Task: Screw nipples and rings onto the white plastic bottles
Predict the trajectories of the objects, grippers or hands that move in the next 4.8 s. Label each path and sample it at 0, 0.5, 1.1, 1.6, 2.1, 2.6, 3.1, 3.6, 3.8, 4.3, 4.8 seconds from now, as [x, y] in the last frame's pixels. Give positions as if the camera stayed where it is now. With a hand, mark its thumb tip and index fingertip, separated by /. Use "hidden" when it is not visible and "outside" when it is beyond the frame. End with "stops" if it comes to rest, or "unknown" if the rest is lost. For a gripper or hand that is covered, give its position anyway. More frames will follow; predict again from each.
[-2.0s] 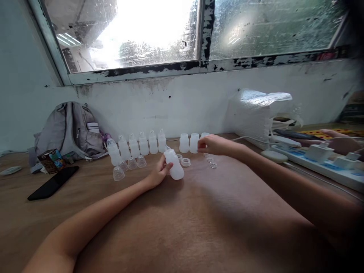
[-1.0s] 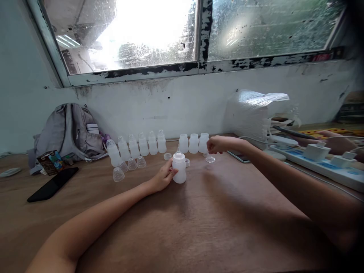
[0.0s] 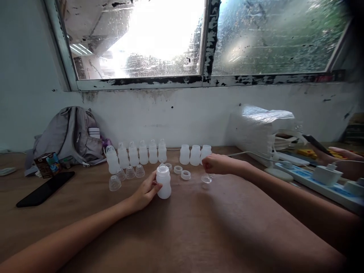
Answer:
white plastic baby bottle: [164, 183] [162, 183] [167, 175] [164, 184] [165, 187] [164, 198] [168, 211] [155, 192] [150, 196] [151, 193] [155, 180]
clear dome bottle cap: [115, 183] [117, 178] [139, 179] [137, 181] [139, 188] [138, 198] [138, 210] [134, 182] [135, 179] [149, 175] [153, 160]
clear silicone nipple: [202, 167] [206, 170] [208, 174] [208, 174] [208, 174] [208, 174] [208, 174] [208, 174] [208, 174] [208, 174] hidden
left hand: [162, 183]/[165, 170] [125, 179]/[122, 172] [139, 173]/[140, 176] [131, 172]/[137, 177] [144, 190]/[143, 183] [144, 200]/[143, 192] [147, 220]/[146, 202] [140, 188]/[138, 181] [141, 186]/[138, 179] [146, 193]/[151, 183] [142, 191]/[143, 178]
right hand: [208, 170]/[208, 171] [203, 177]/[200, 172] [167, 185]/[166, 173] [167, 190]/[165, 181] [169, 194]/[167, 183] [171, 207]/[167, 192] [176, 223]/[169, 205] [162, 209]/[158, 187] [154, 218]/[151, 184] [156, 210]/[152, 189] [152, 159]/[156, 159]

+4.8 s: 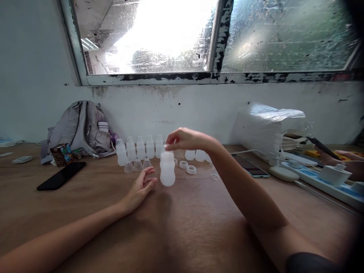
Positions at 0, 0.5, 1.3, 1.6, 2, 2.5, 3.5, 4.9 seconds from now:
white plastic baby bottle: [167, 168] [179, 145] [179, 148] stops
clear dome bottle cap: [167, 150] [180, 135] stops
white screw ring: [191, 170] [191, 170] [191, 170] [191, 170] [191, 170] [191, 170] [191, 170] [172, 163]
left hand: [155, 178]/[154, 168] [154, 178]/[153, 171] [154, 178]/[155, 175] [155, 178]/[156, 175] [155, 179]/[156, 177] [156, 180]/[157, 178] [190, 175]/[191, 172] [168, 156]/[170, 159]
right hand: [166, 150]/[169, 150] [180, 133]/[180, 134] [180, 134]/[179, 133] [179, 135]/[178, 134] [180, 135]/[179, 135] [180, 132]/[181, 130] [209, 175]/[202, 170] [173, 173]/[172, 162]

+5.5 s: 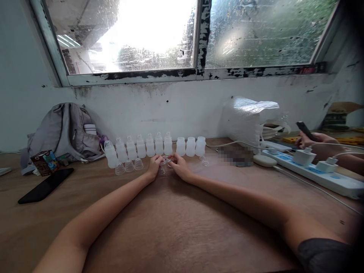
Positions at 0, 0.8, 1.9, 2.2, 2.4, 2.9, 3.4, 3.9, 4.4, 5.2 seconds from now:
white plastic baby bottle: [181, 146] [181, 146] [181, 146] [181, 146] [181, 146] [181, 146] [181, 146] [181, 146] [181, 147] [164, 163]
white screw ring: [163, 162] [162, 167] [163, 168] [166, 164] [166, 164] [166, 165] [167, 164] [166, 163] [158, 159] [155, 158]
clear silicone nipple: [165, 165] [163, 169] [163, 170] [164, 166] [165, 166] [165, 166] [165, 166] [162, 163] [154, 159] [153, 158]
left hand: [163, 159]/[164, 162] [165, 173]/[163, 163] [162, 160]/[162, 164] [165, 163]/[166, 161] [167, 169]/[168, 162] [166, 170]/[168, 162] [166, 165]/[167, 162] [164, 162]/[163, 163] [154, 154]/[158, 158] [152, 154]/[155, 159]
right hand: [171, 163]/[169, 159] [169, 166]/[166, 163] [165, 168]/[163, 163] [167, 164]/[168, 162] [168, 166]/[168, 163] [168, 166]/[169, 164] [167, 165]/[168, 163] [167, 165]/[166, 162] [182, 144]/[181, 138] [163, 175]/[165, 159]

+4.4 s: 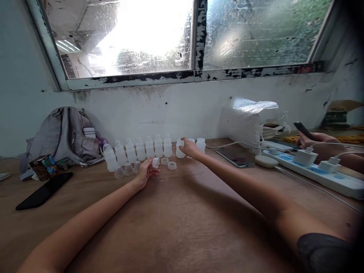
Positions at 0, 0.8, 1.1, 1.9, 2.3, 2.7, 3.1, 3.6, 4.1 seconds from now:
white plastic baby bottle: [180, 149] [163, 166] [165, 163] [166, 162] [166, 161] [167, 161] [167, 162] stops
left hand: [153, 157]/[157, 161] [151, 157]/[154, 162] [146, 155]/[153, 162] [147, 155]/[152, 160] [148, 155]/[151, 161] [151, 159]/[151, 158] [152, 160]/[149, 156] [154, 161]/[151, 158] [155, 161]/[155, 158]
right hand: [181, 146]/[180, 140] [162, 179]/[164, 161] [166, 173]/[170, 161] [170, 168]/[173, 156] [170, 168]/[172, 157] [170, 161]/[173, 156] [171, 158]/[173, 159] [173, 158]/[175, 159] [174, 157]/[176, 160]

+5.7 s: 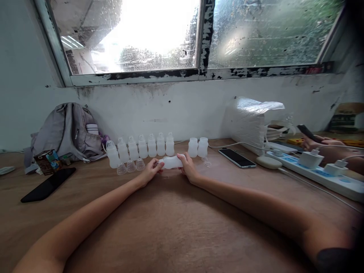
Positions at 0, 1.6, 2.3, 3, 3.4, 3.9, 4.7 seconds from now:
white plastic baby bottle: [172, 162] [178, 159] [178, 170] [166, 162] [161, 170] [163, 167] [164, 167]
clear dome bottle cap: [140, 165] [155, 160] [155, 175] [148, 155] [155, 153] [162, 153] [163, 152]
white screw ring: [161, 163] [163, 159] [162, 173] [154, 156] [157, 157] [162, 157] [163, 157]
clear silicone nipple: hidden [158, 160] [157, 175] [150, 155] [155, 152] [162, 151] [163, 151]
left hand: [164, 163]/[163, 165] [158, 157]/[159, 162] [162, 182]/[159, 168] [152, 159]/[148, 150] [156, 162]/[151, 148] [168, 174]/[166, 160] [168, 179]/[168, 161]
right hand: [178, 154]/[181, 159] [185, 153]/[184, 154] [184, 169]/[182, 163] [171, 172]/[173, 158] [167, 178]/[164, 162] [168, 178]/[167, 161] [170, 172]/[170, 159]

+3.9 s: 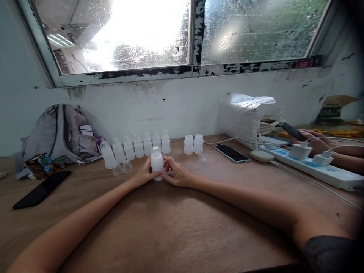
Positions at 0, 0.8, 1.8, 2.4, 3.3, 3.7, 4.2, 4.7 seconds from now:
white plastic baby bottle: [158, 166] [158, 166] [176, 140] [176, 144] stops
clear dome bottle cap: [156, 152] [156, 151] [180, 128] [178, 132] [174, 133] stops
white screw ring: [156, 156] [157, 156] [179, 132] [177, 136] [174, 137] stops
white screw ring: [170, 161] [170, 161] [170, 161] [170, 161] [170, 161] [169, 162] [154, 158] [161, 158]
clear silicone nipple: [156, 150] [156, 150] [180, 128] [178, 132] [174, 133] stops
clear silicone nipple: [204, 160] [204, 160] [204, 160] [204, 160] [204, 160] [204, 160] [166, 163] [161, 167]
left hand: [163, 172]/[161, 159] [163, 177]/[163, 159] [164, 178]/[163, 165] [164, 177]/[164, 170] [164, 175]/[165, 167] [172, 170]/[170, 163] [156, 153]/[156, 154] [159, 157]/[162, 155]
right hand: [163, 176]/[161, 159] [164, 170]/[164, 158] [178, 131]/[180, 130] [176, 133]/[176, 129] [173, 133]/[176, 128] [193, 145]/[197, 144] [168, 166]/[167, 163] [163, 170]/[162, 167]

